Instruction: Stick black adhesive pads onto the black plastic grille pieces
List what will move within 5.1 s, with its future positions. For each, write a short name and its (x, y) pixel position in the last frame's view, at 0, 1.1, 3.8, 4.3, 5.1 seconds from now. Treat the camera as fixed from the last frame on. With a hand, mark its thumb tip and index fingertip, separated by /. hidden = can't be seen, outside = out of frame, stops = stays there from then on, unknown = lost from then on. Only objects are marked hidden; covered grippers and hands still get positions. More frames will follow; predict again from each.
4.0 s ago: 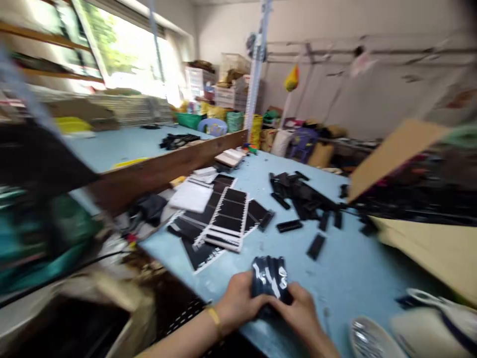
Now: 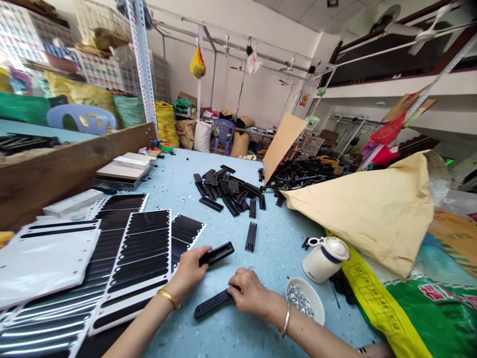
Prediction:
black plastic grille piece: (216, 301) (224, 291) hidden hidden (215, 308)
black plastic grille piece: (217, 255) (222, 283) hidden hidden (215, 297)
black plastic grille piece: (251, 237) (251, 235) hidden hidden (215, 289)
black plastic grille piece: (211, 204) (211, 204) (214, 269) (214, 272) (214, 280)
black plastic grille piece: (231, 207) (231, 207) (231, 207) (229, 208) (219, 264)
left hand: (205, 266)/(215, 252) (213, 304)/(224, 288) unknown
right hand: (231, 291)/(231, 294) (250, 236)/(254, 235) (219, 280)/(218, 263) (228, 214)/(231, 211) (229, 261)/(226, 259)

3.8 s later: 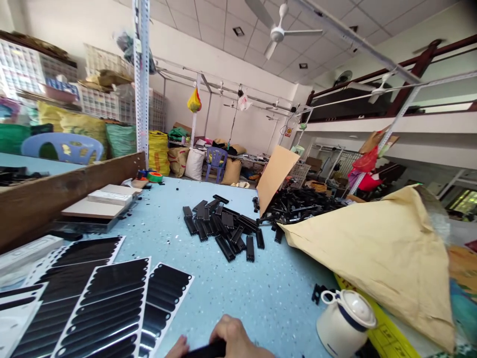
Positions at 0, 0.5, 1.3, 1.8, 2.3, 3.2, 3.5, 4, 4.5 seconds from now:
black plastic grille piece: (204, 351) outside outside outside outside outside outside outside outside
black plastic grille piece: (225, 248) (223, 246) (209, 342) (209, 352) (202, 346) outside outside outside outside
right hand: outside/(211, 344) (223, 260)/(227, 255) (225, 337)/(221, 333) (220, 345)/(217, 337) (207, 350)/(206, 341) outside outside outside outside

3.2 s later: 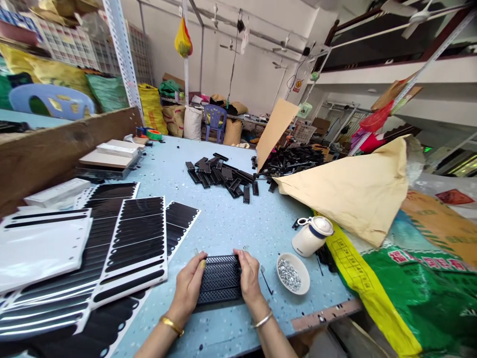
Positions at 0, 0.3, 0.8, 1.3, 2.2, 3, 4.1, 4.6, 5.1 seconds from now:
handful of small silver nuts: hidden hidden hidden hidden (288, 266) (225, 271) (219, 271) stops
left hand: (204, 260)/(208, 255) (202, 261)/(206, 254) (205, 261)/(209, 258) (201, 260)/(203, 252) (199, 257)/(204, 253) (199, 260)/(207, 261) (206, 269)/(217, 260) (204, 272)/(224, 261) (201, 274)/(220, 262)
right hand: (243, 249)/(231, 253) (247, 248)/(235, 251) (245, 250)/(232, 255) (262, 258)/(257, 253) (284, 261)/(286, 258) (225, 273)/(221, 277) (232, 260)/(227, 260) (238, 270)/(228, 266) (240, 270)/(230, 266)

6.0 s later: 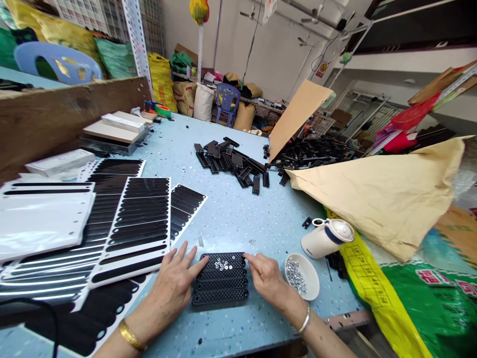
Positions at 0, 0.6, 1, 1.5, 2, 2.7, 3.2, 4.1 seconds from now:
left hand: (182, 275)/(208, 259) (180, 276)/(208, 259) (180, 278)/(208, 259) (173, 280)/(205, 259) (172, 276)/(206, 258) (172, 276)/(205, 257) (194, 263)/(208, 256) (202, 253)/(206, 254)
right hand: (253, 263)/(242, 256) (252, 260)/(239, 258) (254, 267)/(241, 262) (252, 270)/(241, 262) (253, 272)/(240, 257) (254, 272)/(241, 258) (244, 261)/(241, 267) (244, 257)/(241, 266)

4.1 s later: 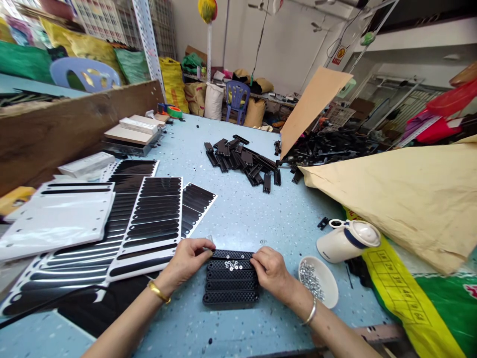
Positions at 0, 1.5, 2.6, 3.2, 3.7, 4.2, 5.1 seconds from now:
left hand: (212, 251)/(216, 253) (214, 253)/(211, 254) (211, 257)/(209, 258) (208, 254)/(211, 258) (195, 272)/(213, 264) (204, 265)/(218, 264) (205, 272)/(220, 260)
right hand: (254, 257)/(252, 266) (253, 257)/(250, 265) (253, 258)/(251, 266) (253, 257)/(250, 266) (253, 257)/(251, 267) (253, 254)/(248, 255) (253, 262)/(245, 260)

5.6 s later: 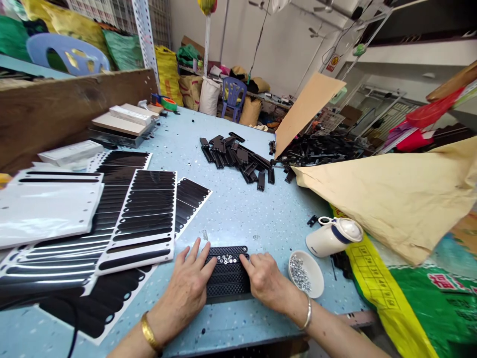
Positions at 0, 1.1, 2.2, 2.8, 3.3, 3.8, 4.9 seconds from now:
handful of small silver nuts: (227, 260) (227, 260) (227, 260) (228, 264) (229, 268) stops
left hand: (196, 274)/(217, 259) (181, 282)/(208, 262) (179, 281)/(206, 263) (212, 273)/(229, 254) (210, 284)/(232, 265) (192, 290)/(218, 272) (195, 290)/(220, 272)

